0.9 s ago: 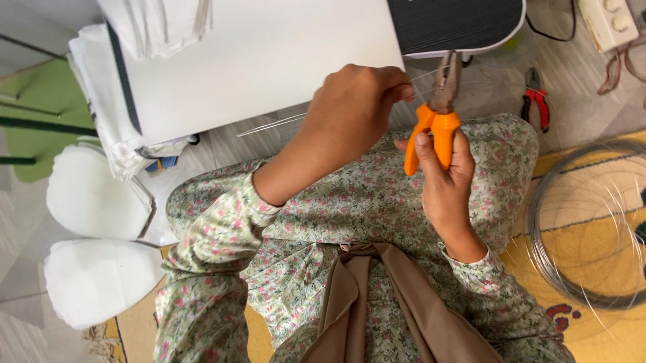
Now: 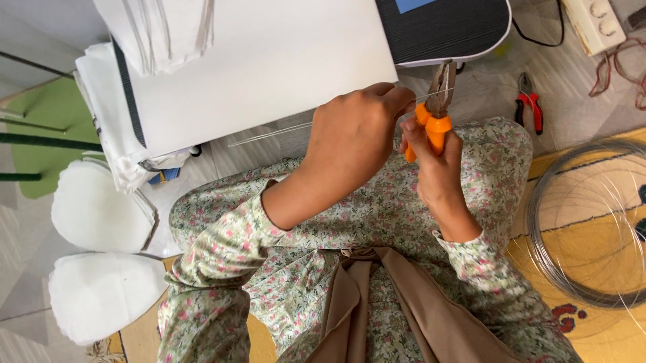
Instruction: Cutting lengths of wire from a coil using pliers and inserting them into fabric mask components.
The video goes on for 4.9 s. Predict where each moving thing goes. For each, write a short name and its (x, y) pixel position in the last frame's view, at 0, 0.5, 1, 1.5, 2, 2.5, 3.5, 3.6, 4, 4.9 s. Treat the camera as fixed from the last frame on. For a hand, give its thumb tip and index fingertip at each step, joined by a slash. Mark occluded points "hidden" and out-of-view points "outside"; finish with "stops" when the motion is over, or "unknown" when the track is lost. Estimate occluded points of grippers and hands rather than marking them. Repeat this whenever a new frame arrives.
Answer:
orange-handled pliers: (433, 115) (429, 97) (418, 106) (436, 62) (417, 12) stops
cut length of thin wire: (341, 117) (347, 110) (346, 112) (374, 107) (401, 100) (461, 111) (431, 234) (428, 226) (514, 129) (591, 32)
cut length of thin wire: (341, 114) (348, 106) (346, 108) (373, 103) (395, 97) (438, 111) (344, 93) (335, 91) (328, 136) hidden
left hand: (386, 109)/(405, 111) (397, 93)/(410, 91) (401, 90)/(407, 89) (425, 85)/(431, 82) (448, 89)/(440, 107) (497, 106)/(510, 106) (305, 53)/(315, 32) (288, 51)/(296, 30) (266, 125)/(266, 116) (394, 125)/(387, 79)
right hand: (410, 123)/(404, 125) (402, 104)/(402, 121) (406, 119)/(404, 107) (426, 62)/(417, 68) (429, 70)/(456, 34) (574, 92)/(568, 76) (454, 262)/(426, 261) (453, 270)/(423, 271) outside outside

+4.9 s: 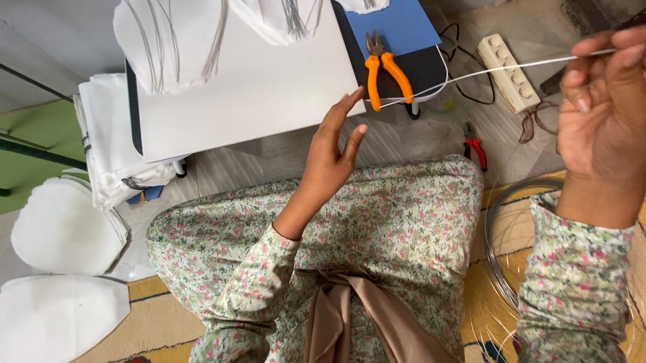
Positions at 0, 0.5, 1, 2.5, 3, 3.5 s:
cut length of thin wire: (495, 70) (499, 94) (503, 111) (437, 118) (427, 122) (423, 103)
cut length of thin wire: hidden hidden hidden (435, 117) (423, 125) (420, 102)
left hand: (364, 128)/(359, 93) (341, 191)/(326, 153) (311, 161)/(311, 155) (418, 129)/(420, 132) (416, 129)/(420, 132) (406, 113)/(414, 116)

